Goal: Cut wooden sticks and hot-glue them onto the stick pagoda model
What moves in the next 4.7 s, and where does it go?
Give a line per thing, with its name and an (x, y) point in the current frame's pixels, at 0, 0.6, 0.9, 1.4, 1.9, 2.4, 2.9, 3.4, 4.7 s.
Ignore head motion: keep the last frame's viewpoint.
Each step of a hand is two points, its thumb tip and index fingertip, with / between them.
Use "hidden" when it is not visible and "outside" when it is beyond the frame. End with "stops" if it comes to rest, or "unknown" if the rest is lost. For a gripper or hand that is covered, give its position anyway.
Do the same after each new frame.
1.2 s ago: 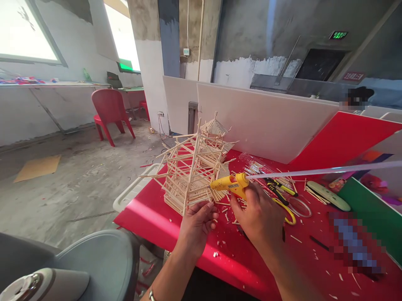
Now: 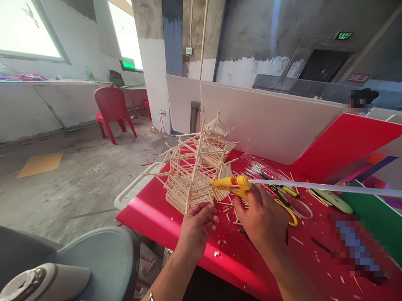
yellow hot glue gun: (234, 186) (241, 197) (241, 197) (240, 199) (240, 198) (251, 198) (251, 198) (250, 199) (237, 189)
short wooden stick: (210, 200) (212, 202) (212, 203) (213, 200) (212, 199) (213, 195) stops
left hand: (216, 204)/(210, 206) (218, 208)/(212, 208) (217, 209)/(212, 209) (217, 206)/(213, 207) (218, 205)/(213, 206) (218, 199)/(213, 203) (218, 197)/(215, 202) (218, 196)/(214, 202) (222, 201)/(218, 205)
right hand: (242, 192)/(245, 190) (245, 204)/(250, 197) (246, 204)/(250, 199) (248, 205)/(251, 200) (247, 204)/(250, 199) (245, 205)/(260, 199) (247, 205)/(259, 201) (246, 206)/(258, 202) (237, 197)/(245, 191)

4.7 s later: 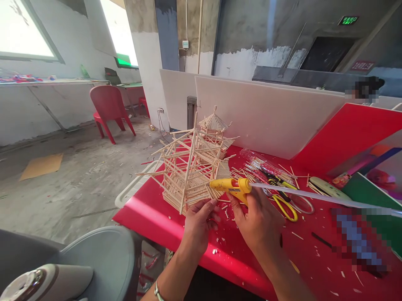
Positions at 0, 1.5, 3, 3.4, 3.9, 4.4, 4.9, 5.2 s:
yellow hot glue gun: (234, 187) (275, 199) (289, 214) (258, 200) (232, 185) (226, 186) stops
short wooden stick: hidden hidden hidden (210, 209) (204, 200) stops
left hand: (218, 200)/(215, 203) (224, 223)/(225, 228) (230, 231)/(239, 232) (215, 216)/(212, 213) (204, 204)/(205, 207) stops
right hand: (233, 195)/(242, 189) (267, 208)/(277, 205) (279, 225)/(288, 223) (247, 208)/(262, 202) (233, 195)/(243, 187) (232, 193)/(237, 186) (233, 194)/(239, 189) (233, 195)/(238, 190)

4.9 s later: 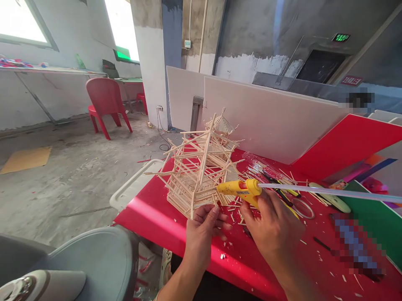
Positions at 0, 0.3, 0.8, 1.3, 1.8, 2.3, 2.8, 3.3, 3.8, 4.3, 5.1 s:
yellow hot glue gun: (242, 190) (242, 191) (242, 192) (244, 192) (249, 202) (250, 202) (249, 200) (256, 201) (258, 201) (257, 201) (264, 203)
short wooden stick: (216, 202) (216, 202) (216, 202) (216, 202) (216, 200) (216, 200) (217, 199) (218, 195) stops
left hand: (219, 206)/(216, 210) (219, 206)/(217, 210) (220, 206)/(217, 211) (220, 205)/(217, 211) (220, 205)/(218, 214) (222, 206)/(218, 210) (223, 206)/(219, 212) (223, 201)/(219, 208) (223, 199)/(220, 208) (219, 196)/(221, 208) (214, 192)/(224, 206)
right hand: (248, 197)/(255, 192) (248, 198)/(254, 194) (249, 199)/(254, 194) (248, 199)/(255, 194) (255, 208)/(263, 203) (259, 210)/(263, 203) (257, 207)/(262, 198) (254, 208)/(268, 204) (255, 209)/(268, 203) (254, 210)/(268, 204) (262, 212)/(274, 204)

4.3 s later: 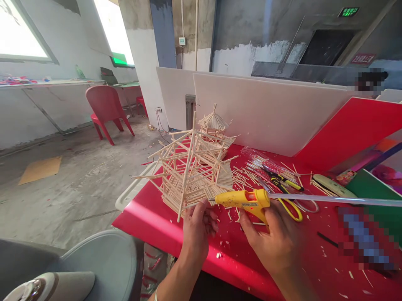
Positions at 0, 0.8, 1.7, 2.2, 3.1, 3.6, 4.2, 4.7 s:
yellow hot glue gun: (246, 201) (254, 202) (255, 202) (256, 203) (266, 206) (266, 206) (294, 202) (289, 197)
left hand: (208, 197)/(211, 209) (204, 193)/(214, 207) (211, 193)/(212, 209) (220, 202)/(215, 208) (205, 191)/(215, 203) (206, 190)/(216, 203) (237, 232)/(243, 236) (230, 193)/(233, 196)
right hand: (243, 209)/(257, 203) (252, 212)/(264, 203) (253, 213)/(267, 203) (255, 213)/(267, 203) (265, 215)/(278, 211) (264, 215)/(276, 210) (285, 212)/(294, 216) (287, 207)/(286, 207)

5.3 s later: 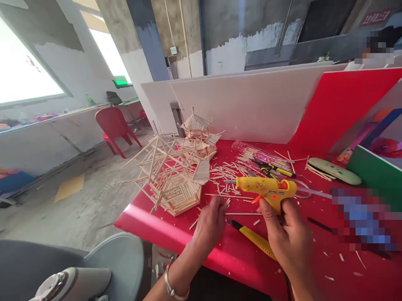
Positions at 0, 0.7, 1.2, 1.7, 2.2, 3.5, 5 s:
yellow hot glue gun: (268, 189) (179, 204) (176, 205) (262, 208) (265, 220) stops
scissors with red and yellow handles: (267, 190) (267, 190) (267, 190) (267, 190) (267, 190) hidden (218, 252)
short wooden stick: hidden (179, 221) (178, 221) (200, 228) (213, 227) (206, 217) (194, 234)
left hand: (227, 205)/(226, 211) (176, 222)/(182, 221) (175, 218)/(178, 223) (199, 230)/(197, 227) (213, 230)/(208, 226) (208, 217)/(205, 221) (196, 232)/(192, 237)
right hand: (261, 204)/(264, 205) (205, 211)/(211, 202) (202, 213)/(208, 203) (268, 214)/(276, 216) (248, 219)/(249, 212) unknown

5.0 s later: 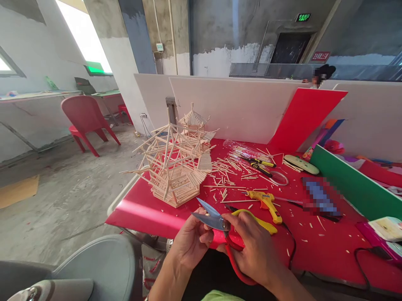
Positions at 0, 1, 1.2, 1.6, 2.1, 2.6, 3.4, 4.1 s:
scissors with red and yellow handles: (226, 228) (228, 227) (230, 226) (236, 223) (230, 225) (227, 227) (228, 223) (228, 223)
short wooden stick: (205, 215) (206, 212) (206, 206) (213, 206) (205, 206) (207, 212) (206, 207) (204, 209)
left hand: (207, 213)/(203, 218) (210, 209)/(205, 215) (212, 208)/(207, 212) (216, 210)/(216, 214) (206, 212)/(212, 215) (205, 214)/(212, 210) (207, 214)/(215, 216) (207, 215)/(215, 216)
right hand: (224, 241)/(223, 217) (225, 236)/(225, 215) (228, 233)/(227, 212) (232, 236)/(232, 210) (225, 238)/(222, 215) (222, 236)/(221, 217) (224, 237)/(226, 212) (224, 232)/(225, 212)

